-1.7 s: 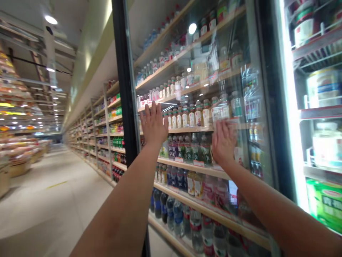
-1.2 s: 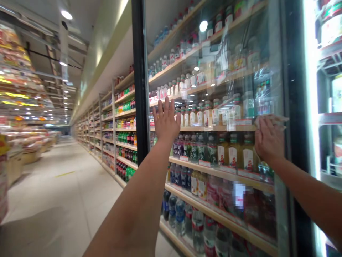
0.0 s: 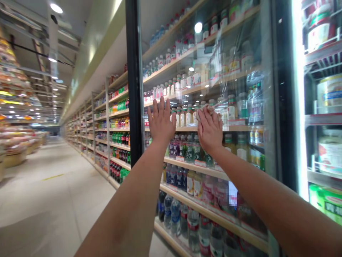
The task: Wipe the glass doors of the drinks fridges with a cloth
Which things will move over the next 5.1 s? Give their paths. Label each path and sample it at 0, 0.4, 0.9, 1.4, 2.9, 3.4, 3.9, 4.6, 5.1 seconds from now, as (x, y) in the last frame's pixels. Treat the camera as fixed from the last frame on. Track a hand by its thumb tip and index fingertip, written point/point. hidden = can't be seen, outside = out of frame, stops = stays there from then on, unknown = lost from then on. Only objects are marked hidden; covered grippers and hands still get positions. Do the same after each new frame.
small pale pink cloth: (206, 112) (199, 126) (231, 113) (224, 106) (216, 123) (230, 115) (204, 117) (221, 117) (212, 128)
black-framed glass fridge door: (203, 123) (201, 121) (202, 123) (206, 125) (208, 136) (201, 137) (206, 136) (200, 127) (201, 124)
left hand: (174, 114)/(168, 99) (174, 113)/(168, 99) (174, 114)/(168, 99) (174, 114)/(168, 100) (175, 123)/(168, 112) (176, 126)/(170, 112) (176, 125)/(170, 110) (176, 123)/(168, 108) (175, 124)/(168, 107)
right hand: (199, 124)/(198, 111) (200, 135)/(193, 124) (221, 123)/(224, 111) (210, 120)/(212, 105) (212, 137)/(208, 124) (219, 130)/(222, 116) (201, 130)/(197, 117) (210, 132)/(210, 118) (208, 142)/(204, 128)

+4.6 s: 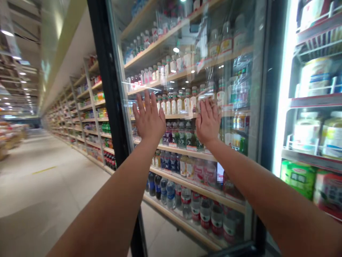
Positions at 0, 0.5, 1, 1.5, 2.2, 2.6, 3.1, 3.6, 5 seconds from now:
small pale pink cloth: (208, 103) (200, 114) (206, 126) (256, 131) (181, 121) (182, 116) (194, 106) (186, 112) (199, 118)
left hand: (162, 109)/(154, 93) (162, 110)/(153, 92) (162, 110)/(153, 92) (162, 110)/(154, 92) (174, 128)/(184, 116) (195, 129)/(191, 115) (192, 117)/(200, 101) (185, 123)/(194, 111) (198, 135)/(205, 121)
right hand: (198, 118)/(197, 103) (195, 128)/(192, 114) (207, 135)/(201, 123) (244, 133)/(252, 124) (208, 117)/(206, 102) (231, 120)/(239, 107) stops

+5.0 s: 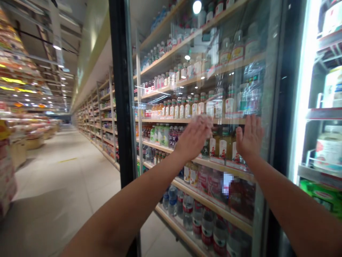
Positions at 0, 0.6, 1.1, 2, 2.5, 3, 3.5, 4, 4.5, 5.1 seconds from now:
small pale pink cloth: (203, 124) (217, 135) (190, 115) (162, 121) (193, 143) (206, 127) (201, 115) (217, 139) (212, 130) (188, 145)
left hand: (201, 141)/(209, 128) (210, 147)/(220, 138) (195, 134)/(201, 121) (170, 138)/(173, 122) (186, 149)/(196, 139) (204, 144)/(213, 134) (207, 132)/(211, 117) (214, 150)/(222, 138) (209, 142)/(218, 131) (189, 155)/(193, 142)
right hand: (238, 130)/(248, 116) (238, 130)/(248, 117) (238, 129)/(248, 116) (238, 130)/(248, 117) (238, 130)/(248, 117) (238, 130)/(248, 117) (236, 130)/(245, 116) (230, 113)/(234, 99) stops

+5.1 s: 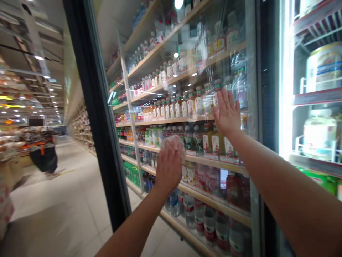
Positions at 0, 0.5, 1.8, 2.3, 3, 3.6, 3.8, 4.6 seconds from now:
small pale pink cloth: (174, 146) (163, 160) (171, 151) (207, 167) (219, 166) (200, 146) (203, 158) (190, 173)
black-framed glass fridge door: (177, 118) (177, 122) (178, 127) (180, 125) (187, 129) (192, 128) (193, 127) (182, 123)
left hand: (176, 157)/(178, 143) (164, 169)/(170, 156) (179, 168)/(183, 155) (199, 172)/(207, 161) (216, 174)/(220, 164) (209, 165)/(210, 150) (201, 170)/(206, 156) (190, 184)/(189, 170)
right hand: (214, 109)/(217, 93) (216, 110)/(219, 95) (223, 114)/(221, 98) (222, 115)/(221, 99) (222, 115)/(222, 99) (221, 114)/(220, 99) (220, 115)/(221, 99) (201, 173)/(194, 157)

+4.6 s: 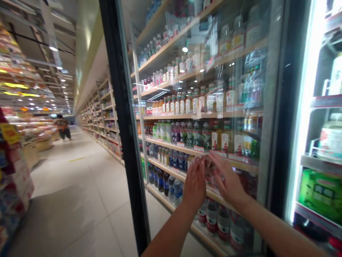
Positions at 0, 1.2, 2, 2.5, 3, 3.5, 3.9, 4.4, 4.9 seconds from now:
small pale pink cloth: (204, 164) (178, 165) (183, 167) (198, 165) (191, 149) (178, 154) (177, 154) (185, 159) (199, 163)
left hand: (202, 175)/(203, 161) (178, 173)/(167, 153) (175, 166)/(167, 151) (173, 163)/(166, 151) (172, 163)/(165, 151) (169, 163)/(165, 151) (168, 164)/(166, 151) (168, 163)/(166, 151) (166, 148)/(163, 134)
right hand: (214, 165)/(209, 149) (186, 167)/(176, 156) (190, 172)/(179, 165) (201, 174)/(191, 165) (190, 165)/(182, 154) (181, 163)/(173, 154) (181, 162)/(172, 153) (191, 165)/(181, 157) (205, 171)/(194, 164)

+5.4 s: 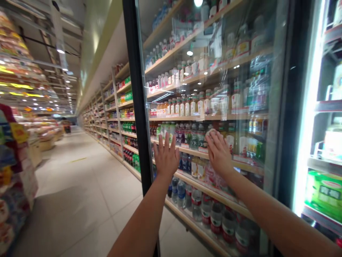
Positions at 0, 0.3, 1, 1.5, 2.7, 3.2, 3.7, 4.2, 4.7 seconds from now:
small pale pink cloth: (212, 136) (189, 149) (203, 161) (229, 142) (214, 149) (252, 145) (271, 158) (221, 148) (242, 130)
right hand: (209, 153)/(204, 141) (194, 158)/(183, 151) (211, 165)/(198, 160) (230, 157)/(223, 147) (216, 163)/(209, 151) (244, 148)/(252, 135) (251, 149)/(271, 142) (225, 157)/(214, 149) (234, 140)/(238, 128)

